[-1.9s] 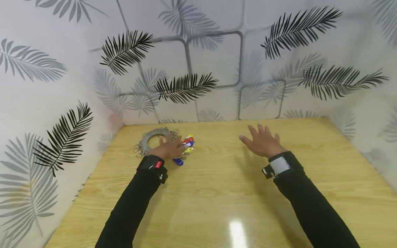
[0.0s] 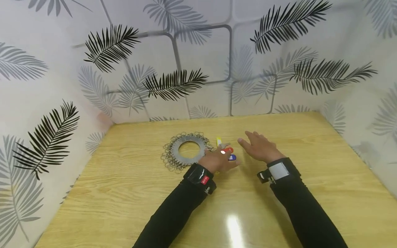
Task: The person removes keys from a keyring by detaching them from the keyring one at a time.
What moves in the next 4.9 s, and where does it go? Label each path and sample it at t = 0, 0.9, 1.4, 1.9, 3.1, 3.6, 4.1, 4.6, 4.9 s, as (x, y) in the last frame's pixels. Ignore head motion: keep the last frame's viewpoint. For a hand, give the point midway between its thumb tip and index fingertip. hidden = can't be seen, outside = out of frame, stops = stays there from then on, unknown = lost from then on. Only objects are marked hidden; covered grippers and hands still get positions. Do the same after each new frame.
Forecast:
left hand: (232, 154) (202, 131) (207, 132) (209, 146) (210, 147) (211, 146) (211, 146) stops
right hand: (240, 135) (218, 147) (211, 139) stops

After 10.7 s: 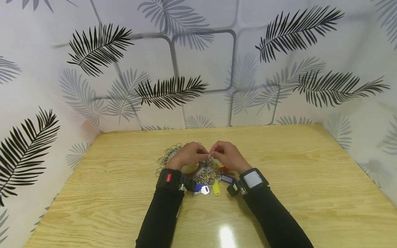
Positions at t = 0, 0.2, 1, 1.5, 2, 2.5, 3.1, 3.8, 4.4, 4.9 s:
key with yellow tag: (219, 164) (219, 164) (218, 161) (254, 146) (289, 158) (293, 160) stops
key with red tag: (225, 169) (225, 169) (225, 169) (225, 169) (225, 169) (225, 169) (225, 169) (224, 168) (218, 163) (216, 161)
right hand: (210, 151) (210, 151) (214, 148) (247, 136) (282, 146) (287, 149) (252, 149) (219, 158) (211, 152) (209, 152)

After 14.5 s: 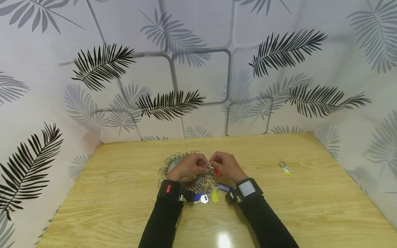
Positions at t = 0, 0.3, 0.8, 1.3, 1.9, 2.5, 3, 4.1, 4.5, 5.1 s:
key with red tag: (215, 171) (216, 171) (208, 167) (209, 165) (244, 162) (271, 166) stops
left hand: (208, 166) (208, 164) (206, 155) (207, 154) (209, 152) (207, 151) (205, 150) (203, 155) (205, 158) (209, 165)
right hand: (210, 160) (210, 159) (208, 158) (210, 159) (242, 156) (270, 160) (270, 161) (218, 177) (217, 166) (207, 161)

